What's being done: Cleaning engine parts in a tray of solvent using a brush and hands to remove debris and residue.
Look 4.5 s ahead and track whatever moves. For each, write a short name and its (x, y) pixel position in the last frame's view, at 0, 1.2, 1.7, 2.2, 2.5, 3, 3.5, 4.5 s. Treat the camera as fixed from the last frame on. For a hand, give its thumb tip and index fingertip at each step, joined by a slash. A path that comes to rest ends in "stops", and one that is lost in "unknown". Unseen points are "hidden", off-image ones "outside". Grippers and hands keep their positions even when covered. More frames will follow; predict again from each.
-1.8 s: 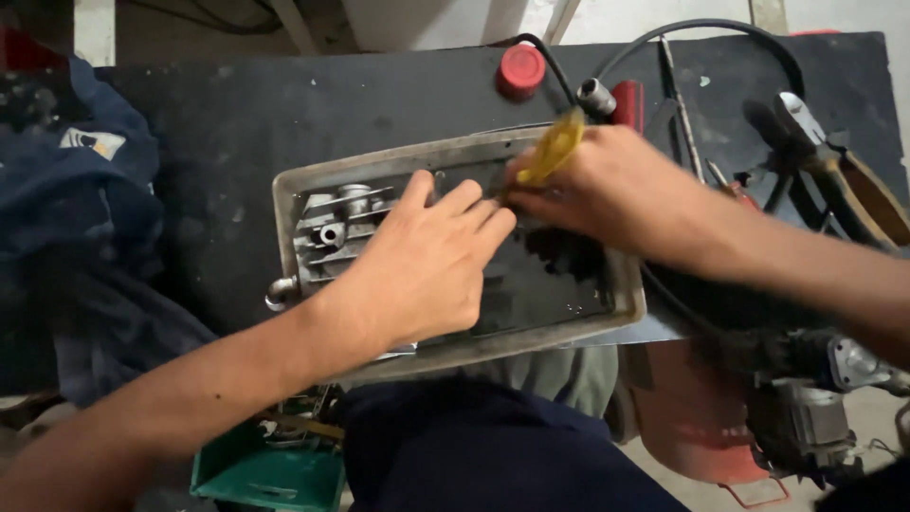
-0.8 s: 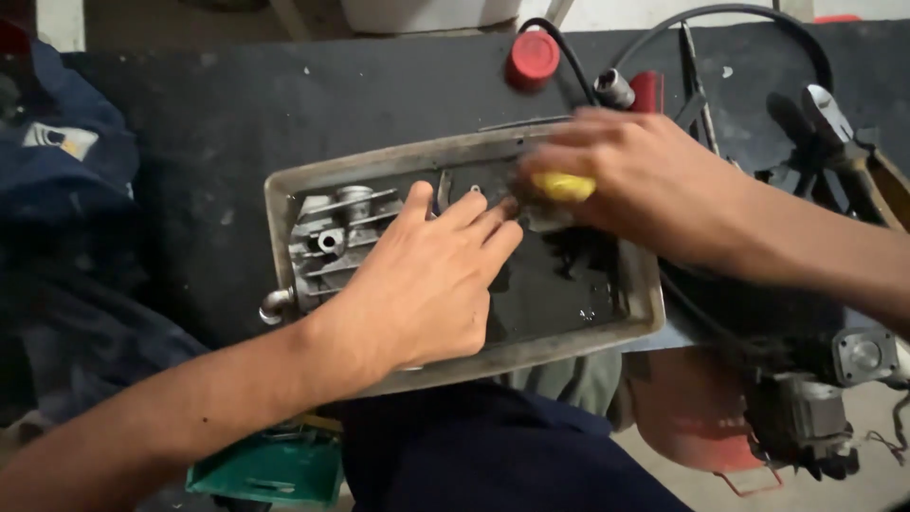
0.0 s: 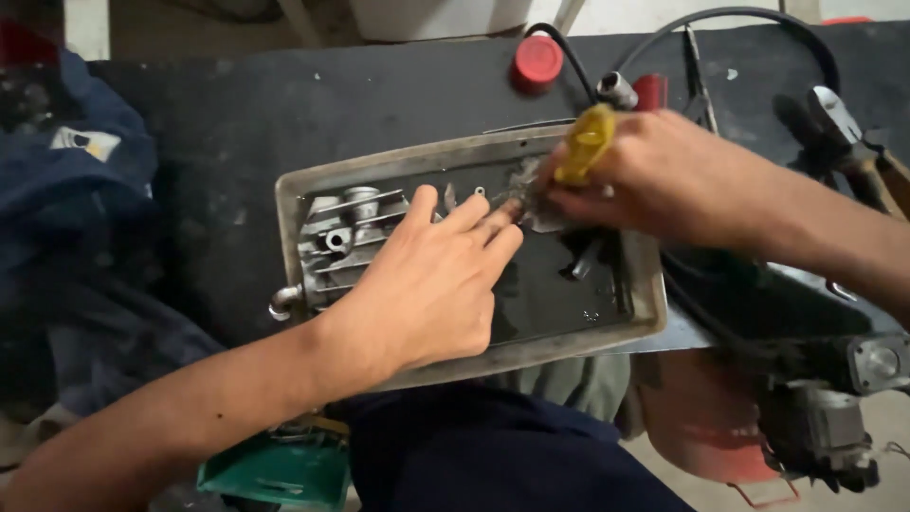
yellow-handled paintbrush: (580, 156) (588, 171) (560, 183) (575, 151) (565, 191) (588, 159) (603, 180) (530, 182)
left hand: (479, 281)/(491, 248) (489, 286)/(493, 252) (497, 281)/(490, 253) (507, 262)/(493, 254) (501, 267)/(485, 266) (497, 267)/(488, 251) (502, 275)/(489, 251) (502, 277)/(489, 259)
right hand: (552, 209)/(556, 195) (545, 225)/(526, 206) (535, 190)/(520, 175) (533, 194)/(526, 174) (531, 207)/(527, 185) (568, 210)/(569, 202) (577, 225)/(563, 207) (517, 213)/(527, 203)

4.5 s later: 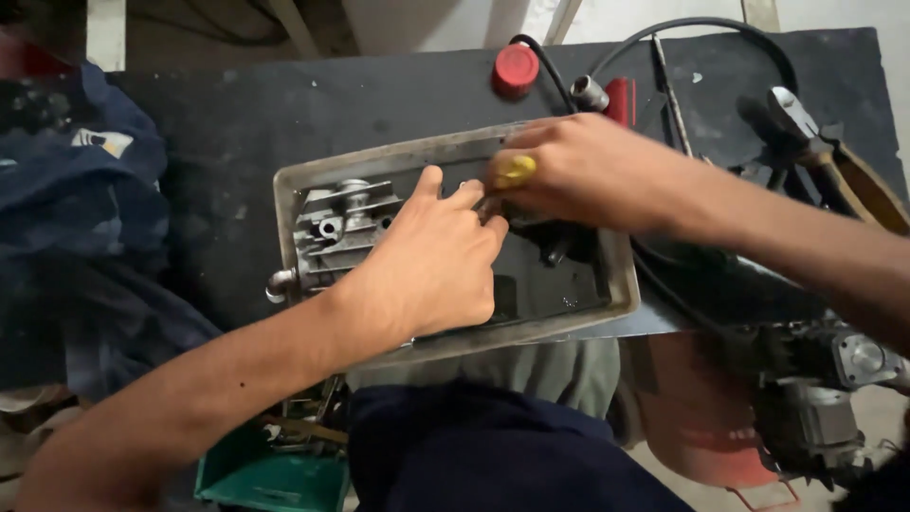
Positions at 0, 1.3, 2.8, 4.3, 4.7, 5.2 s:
yellow-handled paintbrush: (509, 174) (633, 100) (649, 125) (640, 130) (638, 130) (674, 136)
thin flat metal reed valve: hidden (525, 190) (482, 229) (477, 220) (480, 206) (467, 166)
left hand: (486, 264)/(475, 250) (489, 261)/(505, 203) (476, 239)/(471, 217) (470, 225)/(456, 234) (464, 222)/(459, 246) (457, 195)/(466, 189)
right hand: (498, 202)/(507, 193) (535, 159)/(527, 127) (541, 145)/(543, 127) (535, 153)/(541, 137) (535, 154)/(540, 139) (565, 134)/(571, 112)

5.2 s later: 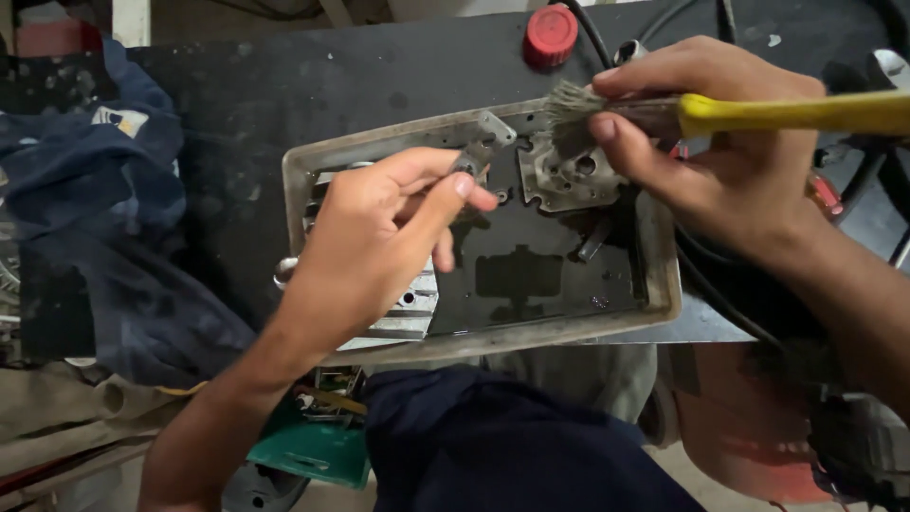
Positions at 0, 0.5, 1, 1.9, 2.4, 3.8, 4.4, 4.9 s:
yellow-handled paintbrush: (732, 115) (699, 224) (635, 293) (673, 233) (669, 222) (771, 97) (712, 109) (620, 142)
thin flat metal reed valve: (479, 151) (505, 204) (508, 202) (505, 199) (505, 203) (539, 164) (559, 175) (549, 190)
left hand: (465, 184)/(479, 176) (499, 237)/(513, 173) (494, 238)/(530, 212) (497, 233)/(520, 188) (489, 234)/(521, 195) (535, 182)/(526, 197) (495, 229)/(526, 190) (497, 256)/(503, 242)
right hand: (595, 114)/(605, 87) (542, 204)/(550, 149) (515, 254)/(512, 221) (538, 198)/(542, 169) (540, 196)/(549, 168) (615, 66)/(642, 50) (602, 144)/(595, 114) (569, 189)/(570, 174)

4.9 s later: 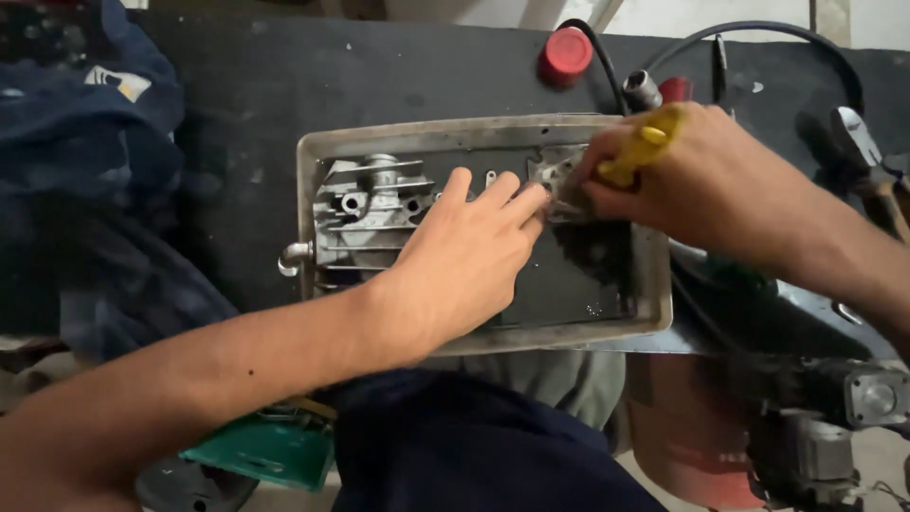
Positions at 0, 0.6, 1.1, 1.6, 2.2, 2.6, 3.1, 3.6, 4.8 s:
yellow-handled paintbrush: (634, 156) (643, 163) (606, 179) (618, 148) (655, 166) (656, 189) (657, 189) (644, 170) (643, 213)
left hand: (502, 256)/(508, 243) (499, 254)/(507, 235) (502, 256)/(507, 239) (506, 257)/(511, 235) (493, 264)/(521, 211) (495, 265)/(536, 200) (497, 269)/(540, 194) stops
right hand: (581, 197)/(583, 183) (582, 191)/(577, 174) (555, 189)/(564, 176) (573, 163)/(576, 148) (594, 192)/(574, 196) (600, 207)/(572, 231) (591, 204)/(575, 228) (603, 192)/(573, 199) (602, 206)/(573, 235)

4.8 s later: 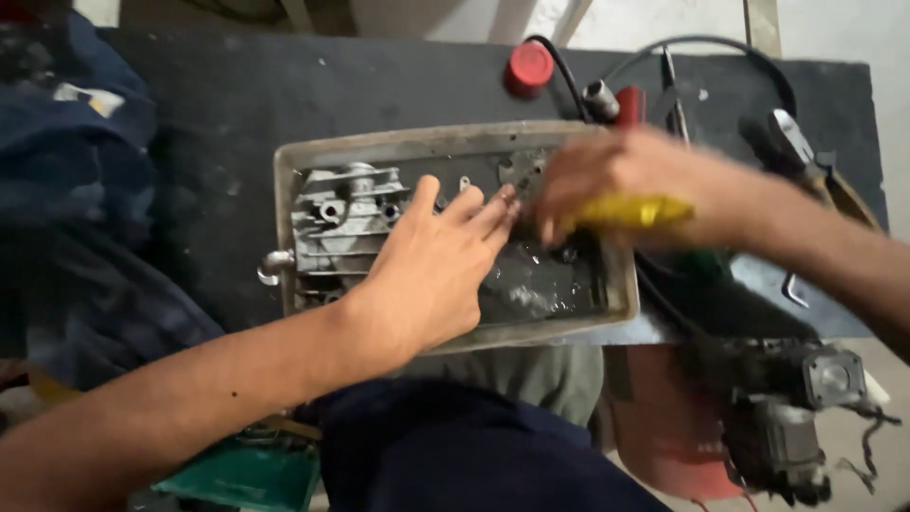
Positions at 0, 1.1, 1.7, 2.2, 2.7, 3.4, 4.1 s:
yellow-handled paintbrush: (609, 212) (605, 211) (607, 198) (671, 155) (633, 179) (719, 147) (693, 123)
left hand: (473, 275)/(515, 201) (476, 277)/(515, 201) (475, 276)/(513, 204) (477, 272)/(514, 200) (477, 271)/(514, 203) (486, 224)/(492, 208) (524, 195)/(504, 210)
right hand: (571, 207)/(547, 235) (582, 201)/(542, 247) (578, 205)/(549, 228) (599, 192)/(577, 180) (610, 190)/(554, 200) (640, 153)/(611, 147) (601, 174)/(595, 148)

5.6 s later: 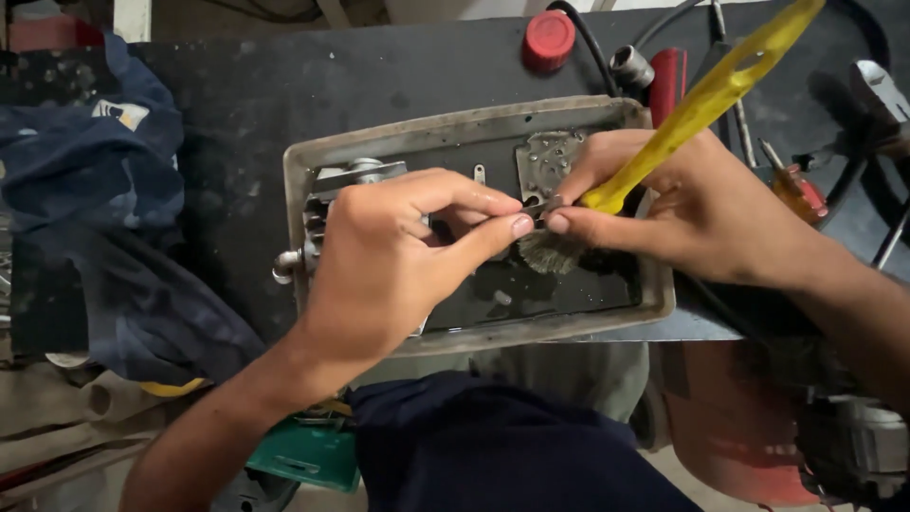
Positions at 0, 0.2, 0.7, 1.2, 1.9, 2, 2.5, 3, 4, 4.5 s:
yellow-handled paintbrush: (647, 159) (652, 150) (642, 135) (644, 132) (646, 135) (645, 136) (634, 153) (730, 93) (649, 141) (632, 146)
thin flat metal reed valve: (537, 213) (535, 214) (536, 209) (539, 207) (540, 210) (541, 211) (540, 227) (562, 165) (550, 190) (549, 189)
left hand: (527, 230)/(518, 215) (514, 231)/(516, 210) (504, 235)/(526, 214) (507, 238)/(530, 210) (508, 237)/(530, 216) (510, 240)/(532, 215) (544, 257)/(543, 186) (551, 161)/(535, 158) (503, 237)/(523, 196) (489, 258)/(526, 195)
right hand: (556, 232)/(547, 223) (562, 222)/(558, 218) (568, 193)/(571, 206) (571, 190)/(573, 208) (574, 196)/(571, 204) (575, 196)/(571, 206) (562, 232)/(554, 205) (621, 146)/(634, 128) (574, 186)/(557, 153) (608, 204)/(566, 188)

